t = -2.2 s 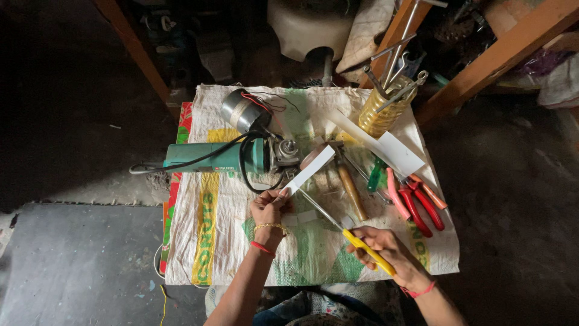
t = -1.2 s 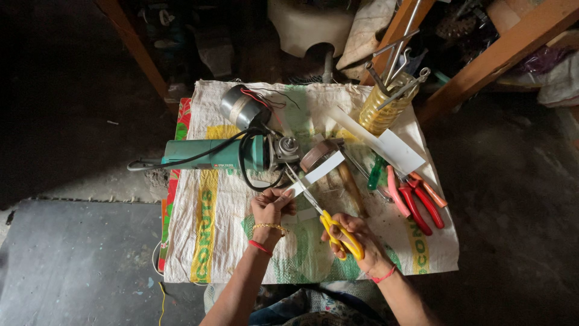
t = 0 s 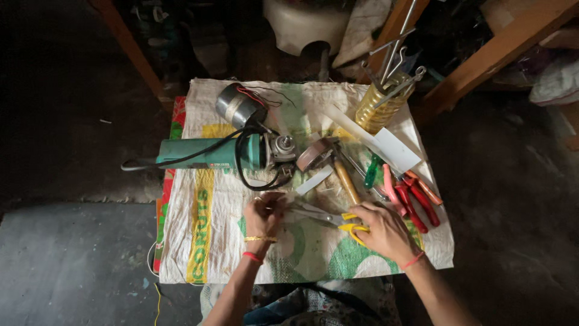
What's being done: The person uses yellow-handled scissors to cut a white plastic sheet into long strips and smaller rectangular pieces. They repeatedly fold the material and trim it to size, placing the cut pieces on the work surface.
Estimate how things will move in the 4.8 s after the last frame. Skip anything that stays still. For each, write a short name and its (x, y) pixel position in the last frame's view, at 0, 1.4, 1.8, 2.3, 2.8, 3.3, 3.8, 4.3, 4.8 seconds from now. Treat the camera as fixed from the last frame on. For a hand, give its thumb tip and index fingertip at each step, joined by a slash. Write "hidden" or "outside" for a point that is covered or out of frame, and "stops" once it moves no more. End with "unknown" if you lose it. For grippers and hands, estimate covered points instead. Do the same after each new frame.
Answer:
white plastic strip: (314, 180) (310, 188) (309, 186) (305, 188) (308, 188) (312, 187) (313, 183) (315, 183) (330, 175)
small white plastic piece: hidden (287, 195) (291, 200) (287, 205) (291, 194) (297, 188) (303, 183) hidden hidden
left hand: (281, 200)/(284, 195) (295, 203)/(283, 186) (288, 194)/(280, 192) (282, 200)/(280, 191) (291, 200)/(286, 194) (289, 188)/(291, 187) (304, 182)/(301, 183) (308, 182)/(304, 186) (306, 189)/(306, 187)
right hand: (357, 229)/(352, 209) (325, 192)/(311, 177) (320, 184)/(323, 185) (321, 184)/(323, 182) (321, 184)/(323, 182) (321, 187)/(322, 183) (323, 181)/(325, 179) (330, 175)/(328, 170) (320, 188)/(322, 182)

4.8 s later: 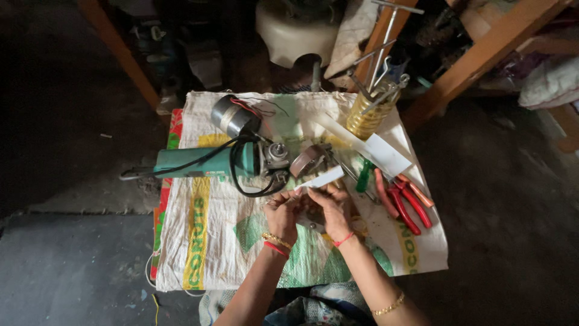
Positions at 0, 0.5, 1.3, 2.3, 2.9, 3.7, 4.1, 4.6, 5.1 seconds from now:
yellow-handled scissors: (326, 235) (326, 235) (326, 235) (326, 235) (326, 235) (326, 235) (330, 232) (347, 241) (344, 239)
white plastic strip: (320, 179) (322, 180) (320, 181) (318, 182) (317, 182) (310, 184) (308, 182) stops
left hand: (298, 193)/(298, 191) (298, 192)/(301, 193) (299, 194)/(303, 193) (298, 193)/(301, 194) (297, 195)/(299, 197) (290, 193)/(290, 199) (287, 191)/(288, 197) stops
right hand: (310, 191)/(312, 185) (314, 191)/(312, 189) (312, 191)/(310, 190) (312, 193)/(310, 193) (311, 194)/(309, 192) (327, 211)/(330, 204) (350, 246)/(340, 222) (364, 251)/(359, 228) (369, 258)/(353, 248)

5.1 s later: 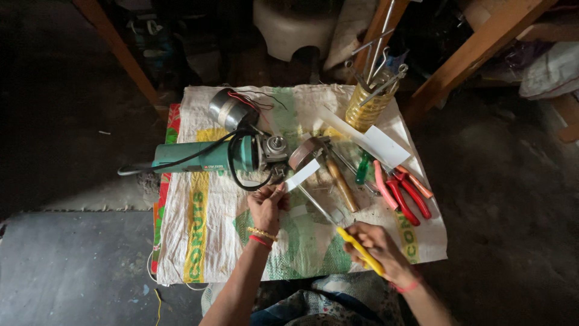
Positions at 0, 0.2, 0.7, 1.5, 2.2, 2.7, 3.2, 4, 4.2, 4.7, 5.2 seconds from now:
yellow-handled scissors: (341, 231) (325, 219) (317, 217) (317, 218) (317, 214) (359, 190) stops
small white plastic piece: hidden hidden hidden hidden (299, 195) (298, 206) (291, 190) (291, 189) (291, 189) (291, 189) (293, 184)
left hand: (282, 185)/(283, 192) (283, 185)/(282, 194) (283, 186)/(284, 193) (285, 186)/(285, 192) (291, 191)/(293, 197) (294, 203)/(290, 201) (291, 199)/(283, 183) (281, 198)/(283, 178) (278, 201)/(280, 175) (279, 198)/(281, 176) (289, 199)/(288, 178)
right hand: (366, 250)/(351, 241) (331, 234)/(332, 233) (320, 230)/(324, 232) (320, 228)/(324, 234) (318, 230)/(327, 229) (363, 205)/(373, 185) (313, 187)/(296, 172) (312, 185)/(303, 172) (312, 187)/(304, 174) (314, 179)/(314, 177) (308, 185)/(307, 178)

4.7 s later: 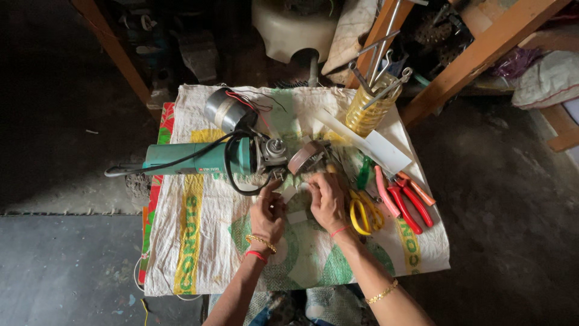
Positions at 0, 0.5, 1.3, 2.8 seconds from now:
white plastic strip: (305, 186) (303, 185) (294, 194) (307, 198)
left hand: (277, 203)/(279, 180) (286, 204)/(286, 183) (285, 202)/(284, 183) (304, 205)/(303, 199)
right hand: (312, 184)/(313, 181) (307, 190)/(305, 182) (298, 193)/(300, 188) (354, 213)/(366, 202)

